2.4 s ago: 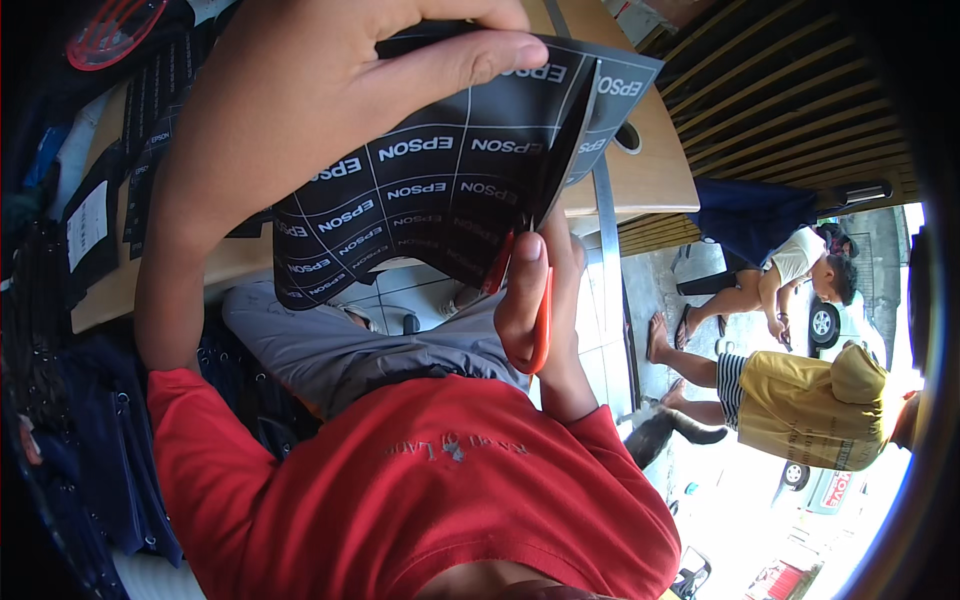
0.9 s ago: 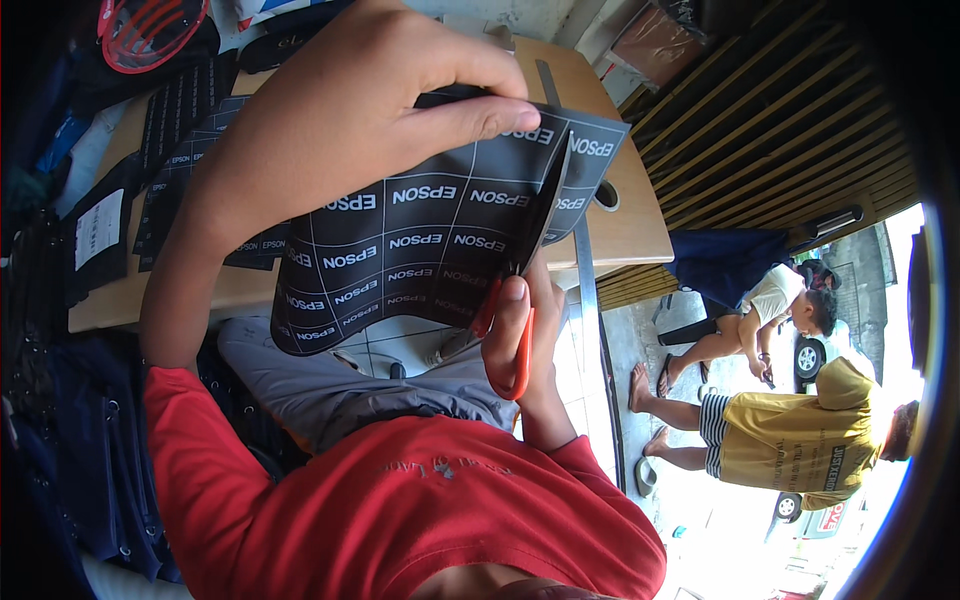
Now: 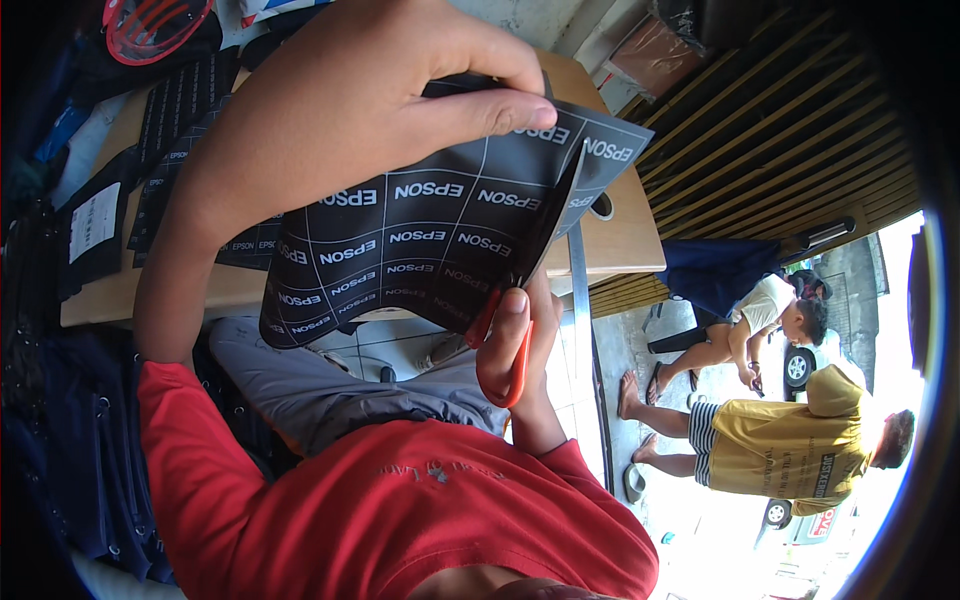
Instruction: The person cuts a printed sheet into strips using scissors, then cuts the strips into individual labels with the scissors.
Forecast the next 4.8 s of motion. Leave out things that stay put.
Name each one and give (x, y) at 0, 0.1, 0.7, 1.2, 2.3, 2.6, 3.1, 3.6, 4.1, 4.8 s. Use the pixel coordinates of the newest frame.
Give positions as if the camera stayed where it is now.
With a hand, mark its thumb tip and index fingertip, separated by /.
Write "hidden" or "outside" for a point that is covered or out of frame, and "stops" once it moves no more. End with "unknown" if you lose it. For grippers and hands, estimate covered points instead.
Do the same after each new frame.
orange-handled scissors: (519, 279) (519, 278) (515, 281) (519, 282) (511, 283) (503, 278) (495, 289) (483, 297) (468, 311) (468, 282)
black EPSON printed sheet: (432, 220) (431, 220) (423, 225) (427, 228) (357, 224) (350, 220) (339, 222) (352, 224) (366, 230) (360, 276)
left hand: (529, 127)/(516, 99) (529, 124)/(515, 98) (523, 118)/(510, 91) (528, 121)/(513, 93) (427, 114)/(406, 93) (392, 98)/(378, 80) (389, 107)/(374, 90) (422, 119)/(399, 101) (427, 118)/(416, 97) (444, 166)/(426, 152)
right hand: (516, 294)/(488, 262) (506, 286)/(489, 281) (507, 286)/(486, 280) (511, 287)/(493, 292) (476, 287)/(483, 271) (442, 314)/(474, 255) (526, 368)/(452, 284) (525, 378)/(441, 289) (516, 388)/(424, 303) (489, 348)/(424, 265)

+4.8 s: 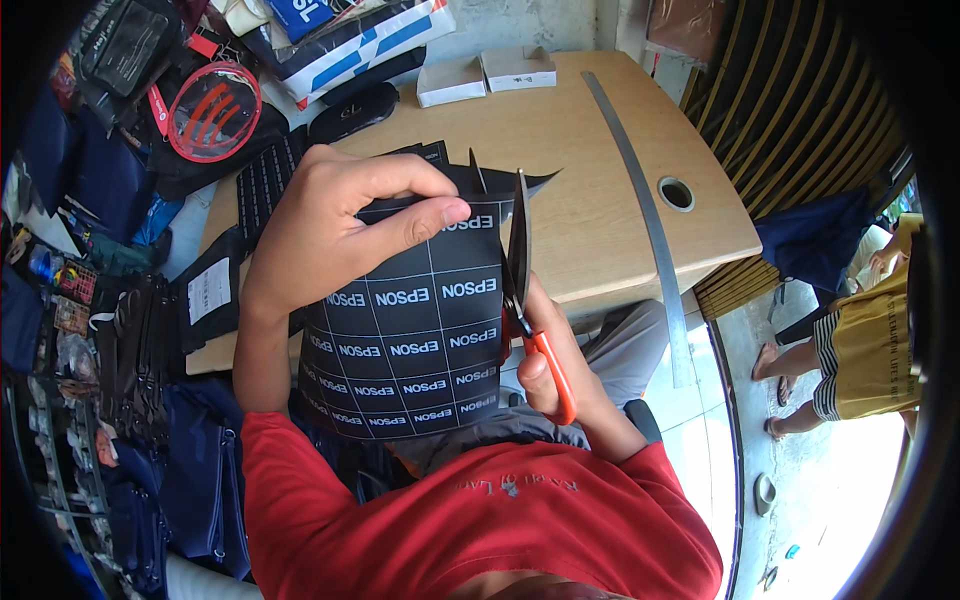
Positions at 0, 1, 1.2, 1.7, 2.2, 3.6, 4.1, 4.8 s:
orange-handled scissors: (518, 307) (523, 301) (527, 302) (530, 296) (524, 281) (492, 219) (487, 200) (475, 199)
black EPSON printed sheet: (405, 318) (416, 333) (417, 341) (416, 340) (403, 324) (410, 277) (416, 252) (408, 250)
left hand: (456, 214)/(441, 204) (456, 233)/(443, 224) (454, 237)/(444, 226) (455, 229)/(447, 220) (447, 209)/(440, 202) (448, 166)/(439, 167) (444, 153)/(437, 159) (432, 153)/(427, 160)
right hand: (526, 368)/(488, 297) (499, 322)/(495, 281) (500, 321)/(497, 281) (509, 311)/(498, 272) (503, 290)/(497, 275) (482, 219)/(487, 238) (478, 202)/(479, 227) (468, 200)/(472, 226)

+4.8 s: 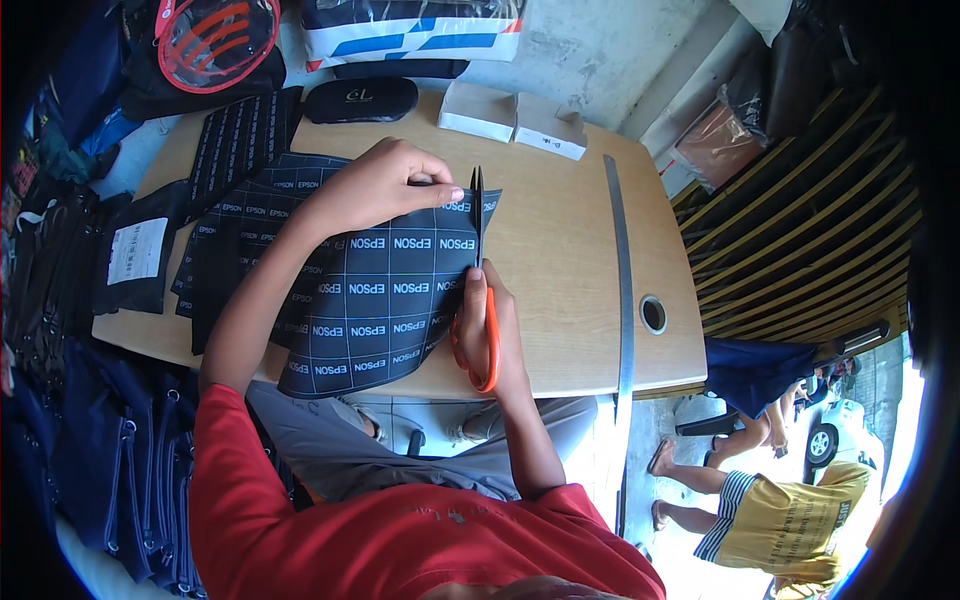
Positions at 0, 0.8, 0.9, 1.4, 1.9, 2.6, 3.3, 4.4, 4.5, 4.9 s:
orange-handled scissors: (478, 267) (481, 274) (495, 278) (566, 411) (587, 435) (570, 455) (551, 451) (568, 427) (574, 419) (611, 391)
black EPSON printed sheet: (382, 292) (373, 290) (366, 281) (362, 284) (327, 222) stops
black EPSON label strip: hidden (514, 302) (514, 302) (514, 302) (521, 381) (512, 400) (397, 316) (510, 523) (519, 512) (532, 511)
left hand: (455, 199)/(441, 201) (438, 195)/(423, 198) (431, 194)/(418, 195) (443, 203)/(428, 185) (501, 398)/(497, 320) (496, 300)/(486, 296) (421, 230)/(416, 244) (470, 456)/(460, 446) (458, 458)/(446, 449) (422, 372)/(419, 375)
right hand: (474, 268)/(463, 292) (477, 269)/(467, 299) (498, 275)/(479, 301) (600, 425)/(545, 394) (606, 446)/(577, 411) (581, 469)/(553, 436) (556, 465)/(533, 433) (533, 438)/(550, 416) (534, 428)/(554, 409) (571, 397)/(591, 381)

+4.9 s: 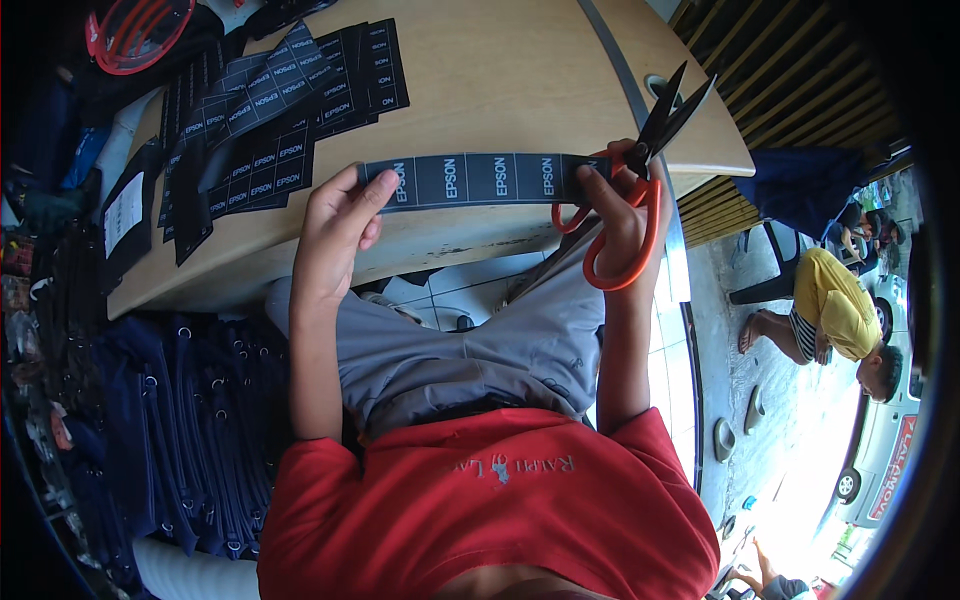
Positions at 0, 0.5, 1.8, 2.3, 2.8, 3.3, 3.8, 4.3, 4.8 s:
orange-handled scissors: (638, 157) (605, 161) (523, 248) (528, 231) (519, 224) (522, 222) (521, 243) (554, 257) (593, 241)
black EPSON label strip: (483, 178) (446, 183) (403, 142) (409, 153) (419, 157) (426, 165) (366, 149) (388, 89) (452, 71)
left hand: (391, 177)/(394, 188) (431, 247)/(488, 220) (497, 130)/(495, 143) (503, 140)/(500, 151) (507, 148)/(505, 163) (512, 153)/(512, 166) (480, 130)/(482, 149) (459, 77)/(465, 95) (480, 165)/(455, 101)
right hand: (587, 170)/(609, 155) (551, 168)/(577, 155) (518, 257)/(509, 255) (520, 232)/(509, 240) (507, 230)/(507, 236) (508, 229)/(509, 232) (511, 244)/(506, 251) (564, 269)/(531, 270) (620, 237)/(571, 252)

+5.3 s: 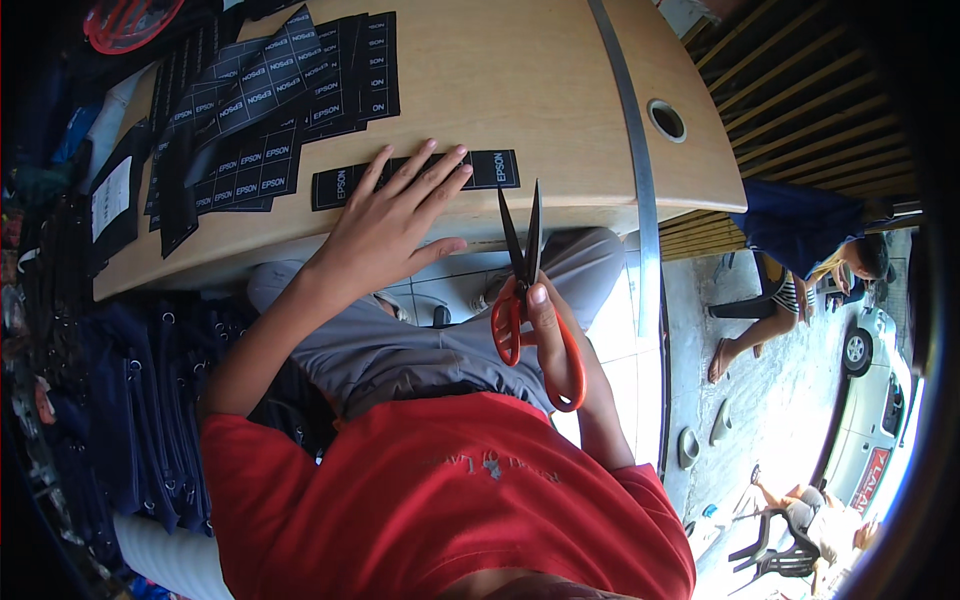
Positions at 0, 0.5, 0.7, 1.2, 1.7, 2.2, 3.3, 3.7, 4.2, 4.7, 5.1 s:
orange-handled scissors: (526, 288) (491, 314) (489, 309) (516, 311) (565, 286) (554, 275) outside outside outside outside outside
black EPSON label strip: (415, 177) (416, 192) (417, 191) (439, 162) (433, 173) (449, 179) outside outside outside (383, 29) (374, 7)
left hand: (462, 247)/(466, 167) (442, 219)/(463, 187) (445, 219)/(466, 186) (480, 191)/(488, 146) (484, 164)/(484, 132) (500, 163)/(511, 121) outside outside/(433, 6) outside (435, 3)/outside outside/(413, 6)
right hand: (543, 279)/(510, 302) (495, 313)/(481, 335) (489, 309)/(480, 334) (526, 310)/(495, 323) (574, 285)/(539, 291) (545, 277)/(530, 280) outside outside outside outside outside

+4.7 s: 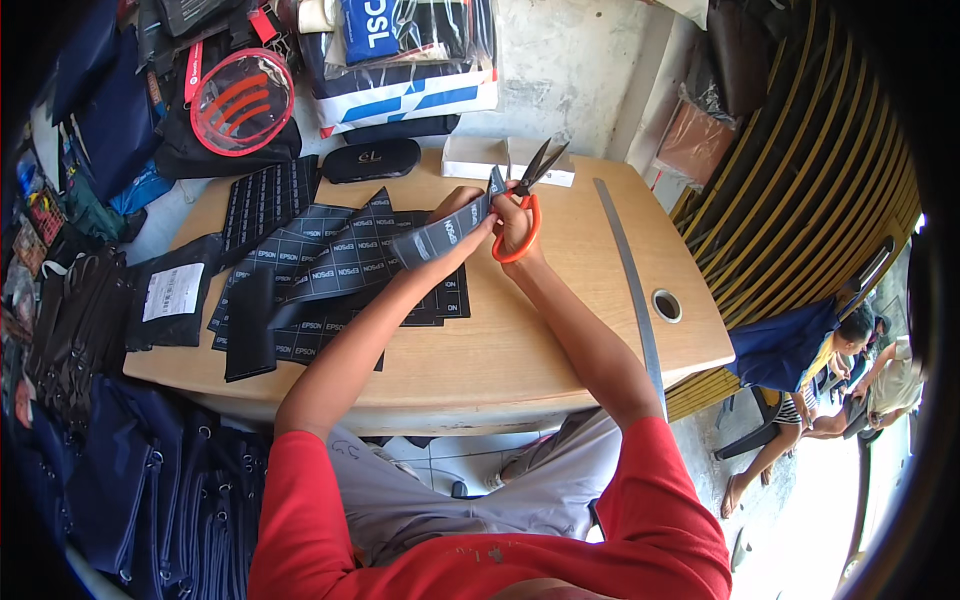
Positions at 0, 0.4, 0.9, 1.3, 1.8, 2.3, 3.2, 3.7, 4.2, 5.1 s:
orange-handled scissors: (521, 189) (519, 192) (510, 192) (473, 201) (457, 209) (455, 211) (454, 211) (462, 204) (472, 205) (526, 182)
black EPSON label strip: (453, 229) (446, 207) (442, 191) (403, 164) (398, 152) (412, 160) (409, 171) (408, 188) (384, 165) (439, 183)
left hand: (498, 215)/(491, 196) (477, 203)/(476, 211) (456, 185)/(454, 215) (433, 152)/(430, 180) (425, 139)/(428, 166) (445, 152)/(443, 167) (437, 153)/(439, 170) (455, 167)/(456, 183) (438, 149)/(440, 179) (467, 173)/(457, 206)
right hand: (496, 197)/(507, 187) (490, 201)/(505, 191) (482, 199)/(496, 191) (471, 194)/(457, 220) (447, 210)/(444, 226) (441, 213)/(440, 225) (442, 212)/(440, 224) (451, 202)/(445, 220) (452, 204)/(454, 213) (489, 182)/(509, 158)

